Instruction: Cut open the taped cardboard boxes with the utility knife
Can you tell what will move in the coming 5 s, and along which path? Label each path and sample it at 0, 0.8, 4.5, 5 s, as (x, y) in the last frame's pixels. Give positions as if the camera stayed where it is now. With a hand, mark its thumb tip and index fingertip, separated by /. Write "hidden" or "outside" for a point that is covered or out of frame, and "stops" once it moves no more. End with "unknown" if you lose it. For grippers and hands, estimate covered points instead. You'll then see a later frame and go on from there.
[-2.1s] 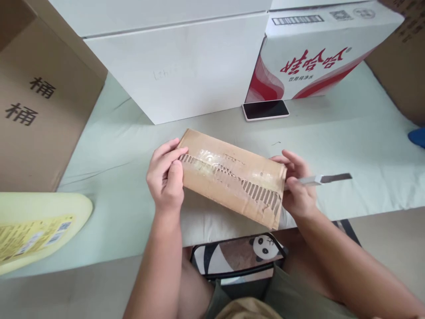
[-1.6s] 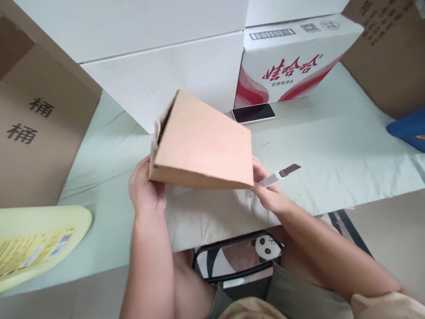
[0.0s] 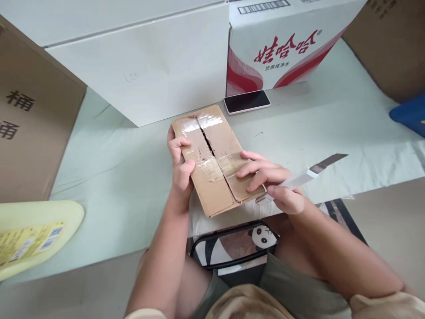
small brown cardboard box: (216, 161) (258, 195) (219, 205) (210, 187)
white utility knife: (305, 176) (352, 152) (282, 173) (270, 160)
left hand: (196, 158)/(189, 149) (229, 185)/(209, 166) (175, 216)/(182, 212) (175, 200)/(170, 195)
right hand: (264, 190)/(248, 199) (329, 136)/(304, 144) (256, 170)/(252, 161) (261, 160)/(252, 144)

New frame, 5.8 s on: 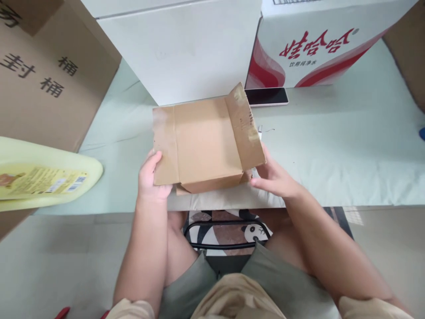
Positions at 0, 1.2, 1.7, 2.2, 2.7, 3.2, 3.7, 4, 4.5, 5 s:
small brown cardboard box: (206, 142) (205, 164) (200, 164) (198, 158) (197, 138) hidden outside (357, 38) stops
white utility knife: (260, 132) (260, 132) (260, 132) (260, 132) (260, 132) (260, 132) (260, 132) (260, 132) (238, 151) (210, 142)
right hand: (250, 178)/(239, 146) (255, 152)/(256, 159) (254, 154)/(254, 163) (246, 156)/(249, 148) (260, 145)/(259, 147) (332, 140)/(343, 143) outside (353, 103)/(355, 102) (250, 154)/(250, 147) (234, 157)/(230, 148)

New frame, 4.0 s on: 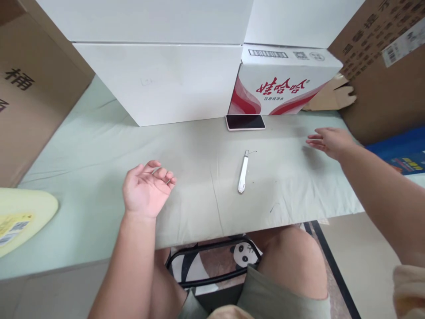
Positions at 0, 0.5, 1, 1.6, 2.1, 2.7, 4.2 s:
white utility knife: (243, 172) (242, 173) (215, 169) (199, 175) (186, 169) (184, 168) (72, 94)
left hand: (145, 160)/(152, 168) (148, 171)/(145, 181) (159, 176)/(160, 181) (208, 181)/(207, 182) (188, 173)/(193, 180) (187, 171)/(190, 177) (89, 184)/(94, 188)
right hand: (314, 132)/(316, 132) (238, 176)/(237, 170) (224, 180)/(219, 171) (207, 195)/(206, 190) (208, 195)/(206, 194) (209, 196)/(207, 195) (45, 95)/(68, 105)

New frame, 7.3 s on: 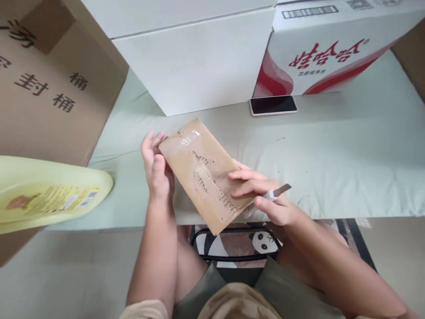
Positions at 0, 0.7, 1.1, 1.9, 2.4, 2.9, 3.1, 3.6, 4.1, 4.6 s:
small brown cardboard box: (207, 175) (212, 176) (213, 176) (214, 175) (206, 179) (202, 181) (201, 180) (203, 181) (199, 152) (198, 118)
white utility knife: (271, 196) (281, 168) (256, 163) (320, 178) (206, 174) (206, 171) (206, 170) (222, 180) (285, 142) hidden
left hand: (159, 155)/(156, 137) (179, 157)/(172, 149) (181, 157)/(173, 148) (181, 157)/(175, 147) (179, 157)/(175, 147) (173, 158)/(175, 146) (171, 159)/(175, 146) (164, 160)/(170, 144) (136, 148)/(146, 150) (130, 150)/(151, 146)
right hand: (253, 203)/(233, 199) (273, 162)/(274, 165) (253, 163)/(249, 157) (315, 155)/(294, 157) (190, 181)/(194, 165) (195, 172)/(190, 160) (194, 173)/(190, 160) (204, 178)/(197, 169) (267, 140)/(266, 132) (251, 152)/(230, 151)

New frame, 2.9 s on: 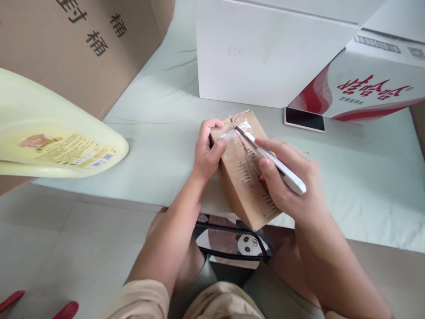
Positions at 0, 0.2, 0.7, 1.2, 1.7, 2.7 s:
small brown cardboard box: (244, 170) (244, 168) (247, 170) (243, 141) (253, 107) (272, 131)
white utility knife: (271, 159) (269, 159) (301, 172) (338, 154) hidden hidden
left hand: (226, 138)/(221, 128) (227, 139)/(221, 128) (221, 138)/(218, 124) (188, 117)/(189, 123) (181, 116)/(193, 121) (210, 136)/(229, 133)
right hand: (259, 158)/(250, 145) (257, 158)/(248, 146) (284, 165)/(259, 156) (318, 147)/(319, 140) (308, 154)/(273, 149) (283, 160)/(283, 137)

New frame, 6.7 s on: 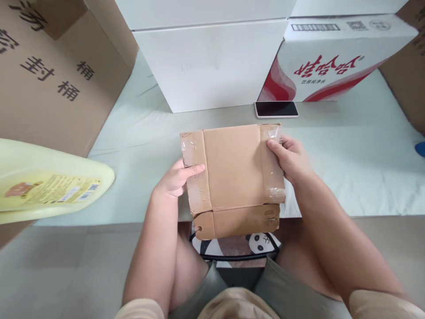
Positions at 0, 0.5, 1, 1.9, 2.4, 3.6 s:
small brown cardboard box: (234, 180) (233, 178) (208, 117) outside (391, 53) (391, 53)
left hand: (209, 169)/(209, 158) (208, 168)/(208, 160) (158, 138)/(161, 137) (178, 136)/(183, 137) (180, 130)/(186, 133) (171, 129)/(183, 133)

